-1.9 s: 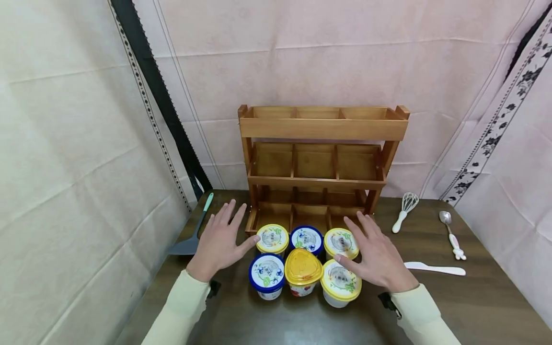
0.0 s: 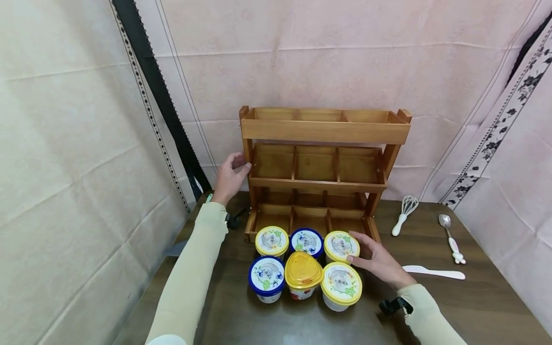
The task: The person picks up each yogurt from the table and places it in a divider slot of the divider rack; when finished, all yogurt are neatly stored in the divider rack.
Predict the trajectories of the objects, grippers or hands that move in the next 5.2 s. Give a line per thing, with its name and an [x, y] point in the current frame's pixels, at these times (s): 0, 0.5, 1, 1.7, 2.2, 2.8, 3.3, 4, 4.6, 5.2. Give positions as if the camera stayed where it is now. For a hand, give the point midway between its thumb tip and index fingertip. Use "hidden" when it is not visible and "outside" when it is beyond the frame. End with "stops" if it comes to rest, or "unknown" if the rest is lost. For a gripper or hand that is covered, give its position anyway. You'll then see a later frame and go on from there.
white yogurt cup with round yellow lid: [342, 249] [342, 249] [343, 249] [347, 241] [352, 230] [354, 215] [366, 191] [361, 211] [357, 216] [357, 221]
right hand: [346, 245] [347, 247] [348, 246] [353, 236] [360, 225] [364, 212] [377, 190] [369, 208] [363, 213] [365, 218]

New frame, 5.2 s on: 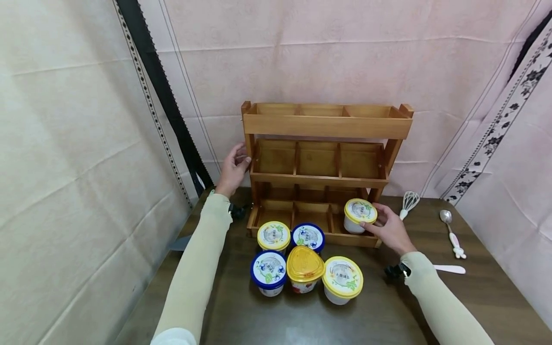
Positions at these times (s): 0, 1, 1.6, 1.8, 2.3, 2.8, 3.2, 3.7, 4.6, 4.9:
white yogurt cup with blue lid: [308, 239] [308, 239] [308, 239] [308, 239] [308, 239] [308, 239] [308, 238] [308, 238] [310, 229] [312, 222]
right hand: [366, 213] [361, 213] [361, 207] [353, 208] [331, 220] [315, 232] [311, 236] [312, 236] [315, 225] [317, 215]

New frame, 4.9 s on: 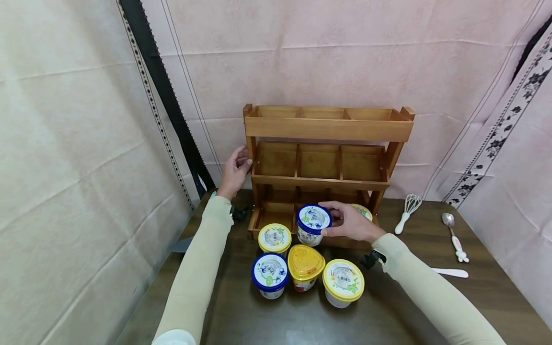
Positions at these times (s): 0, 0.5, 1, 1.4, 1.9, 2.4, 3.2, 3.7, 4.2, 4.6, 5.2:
white yogurt cup with blue lid: [313, 224] [317, 210] [317, 208] [314, 210] [315, 216] stops
right hand: [318, 218] [322, 207] [320, 205] [317, 208] [317, 213] [318, 211] [310, 202] [292, 209] [279, 228] [276, 234] [273, 233]

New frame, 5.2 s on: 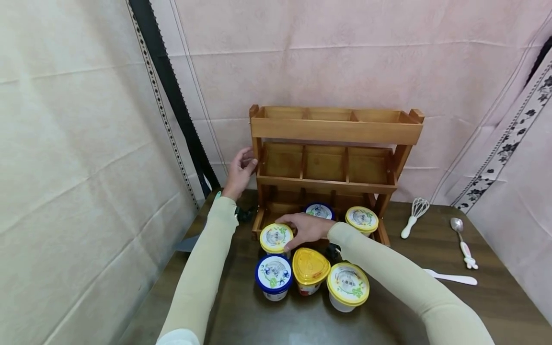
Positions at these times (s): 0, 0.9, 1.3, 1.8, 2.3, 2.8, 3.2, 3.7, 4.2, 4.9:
white yogurt cup with round yellow lid: [277, 240] [279, 218] [282, 209] [279, 209] [276, 215] stops
right hand: [278, 235] [282, 213] [285, 204] [282, 203] [277, 210] [280, 212] [281, 207] [290, 204] [305, 213] [334, 233]

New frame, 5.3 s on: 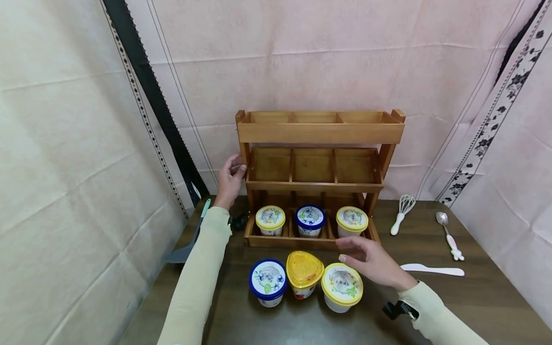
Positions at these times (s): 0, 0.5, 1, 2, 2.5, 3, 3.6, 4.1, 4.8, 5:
white yogurt cup with round yellow lid: [342, 287] [342, 287] [342, 288] [347, 281] [350, 263] [353, 233] [365, 200] [369, 171] [362, 165] [361, 167]
right hand: [336, 250] [344, 273] [348, 283] [351, 277] [354, 258] [359, 230] [373, 197] [377, 166] [367, 163] [366, 166]

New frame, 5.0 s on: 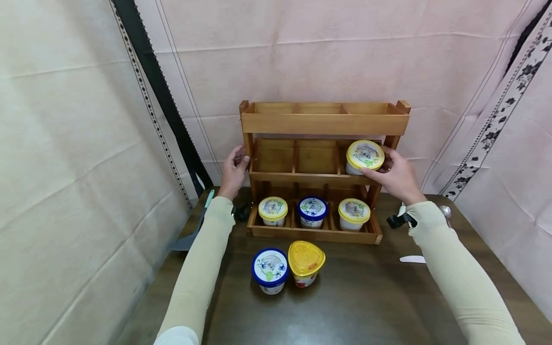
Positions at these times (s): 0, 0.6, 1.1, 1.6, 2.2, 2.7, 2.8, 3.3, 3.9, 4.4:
yogurt cup with triangular golden lid: [305, 264] [305, 264] [305, 264] [305, 264] [305, 264] [307, 264] [307, 265] [308, 259] [315, 228] [320, 207]
right hand: [369, 157] [373, 161] [369, 179] [334, 216] [306, 245] [305, 257] [305, 257] [306, 251] [315, 222] [321, 199]

